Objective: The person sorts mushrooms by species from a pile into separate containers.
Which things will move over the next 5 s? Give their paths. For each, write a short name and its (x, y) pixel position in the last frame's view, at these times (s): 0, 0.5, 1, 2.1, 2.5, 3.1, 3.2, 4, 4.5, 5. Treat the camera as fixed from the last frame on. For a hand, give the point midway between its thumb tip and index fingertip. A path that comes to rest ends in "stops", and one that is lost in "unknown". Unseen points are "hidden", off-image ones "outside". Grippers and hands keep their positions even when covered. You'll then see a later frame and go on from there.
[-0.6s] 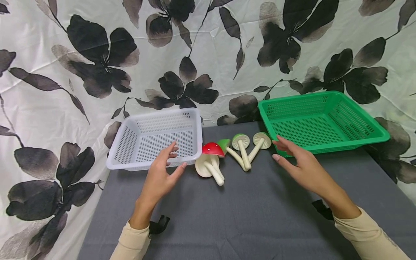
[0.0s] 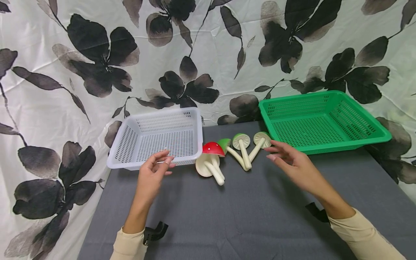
red-capped toy mushroom with white stem: (214, 157) (214, 157) (214, 157) (214, 157) (214, 157) (214, 157) (215, 157) (216, 155) (221, 151) (227, 145)
left hand: (174, 156) (159, 167) (147, 167) (142, 164) stops
right hand: (274, 149) (266, 151) (252, 154) (230, 163) (226, 165) (223, 166) (222, 165) (222, 163) (227, 159) (232, 151)

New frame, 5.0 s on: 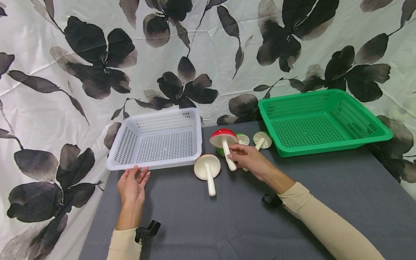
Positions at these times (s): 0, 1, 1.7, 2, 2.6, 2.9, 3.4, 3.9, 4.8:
red-capped toy mushroom with white stem: (226, 146) (217, 133) (213, 133) (207, 131) (193, 130) (187, 131) (182, 132) (179, 131) (184, 133)
left hand: (140, 165) (138, 166) (131, 166) stops
right hand: (231, 152) (224, 140) (220, 139) (215, 137) (200, 134) (194, 134) (188, 133) (192, 129) (214, 138)

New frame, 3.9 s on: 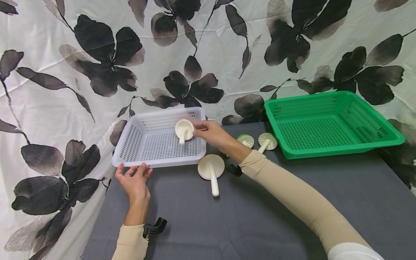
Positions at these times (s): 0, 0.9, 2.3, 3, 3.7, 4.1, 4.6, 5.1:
right hand: (198, 129) (219, 138) (233, 157) (234, 165) (231, 172) (228, 174) (226, 175) (222, 174)

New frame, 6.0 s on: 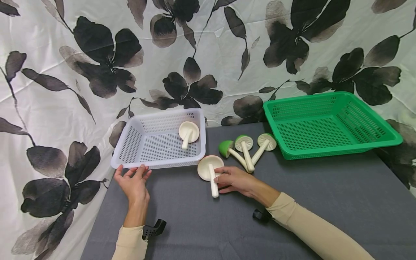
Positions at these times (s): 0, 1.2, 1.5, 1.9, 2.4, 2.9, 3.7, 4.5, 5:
red-capped toy mushroom with cream underside: (212, 173) (218, 169) (222, 165) (224, 158) (222, 149) (216, 143) (204, 138) (193, 134) (189, 132)
right hand: (219, 176) (225, 174) (230, 170) (232, 163) (229, 153) (223, 147) (210, 142) (199, 138) (195, 137)

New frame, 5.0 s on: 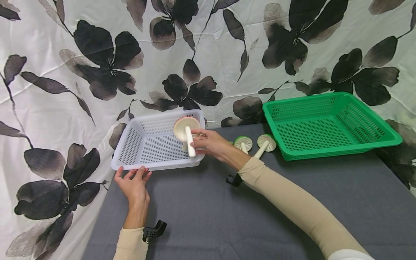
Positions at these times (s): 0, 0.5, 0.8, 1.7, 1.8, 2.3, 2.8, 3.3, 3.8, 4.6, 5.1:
red-capped toy mushroom with cream underside: (188, 134) (185, 133) (181, 132) (176, 134) (176, 145) (158, 145) stops
right hand: (195, 138) (191, 136) (187, 137) (183, 140) (185, 142) (198, 140) (211, 138) (221, 137) (228, 140) (239, 144) (245, 145)

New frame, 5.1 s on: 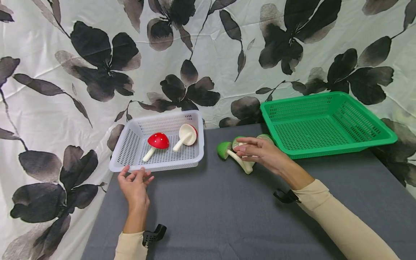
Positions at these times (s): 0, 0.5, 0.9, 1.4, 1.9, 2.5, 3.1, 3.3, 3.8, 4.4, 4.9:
left hand: (140, 167) (163, 162) (179, 161) (194, 159) (204, 158) (216, 159) (231, 162) (234, 162) (237, 160) (243, 158) (248, 155)
right hand: (243, 145) (264, 144) (291, 144) (323, 145) (342, 145) (353, 145) stops

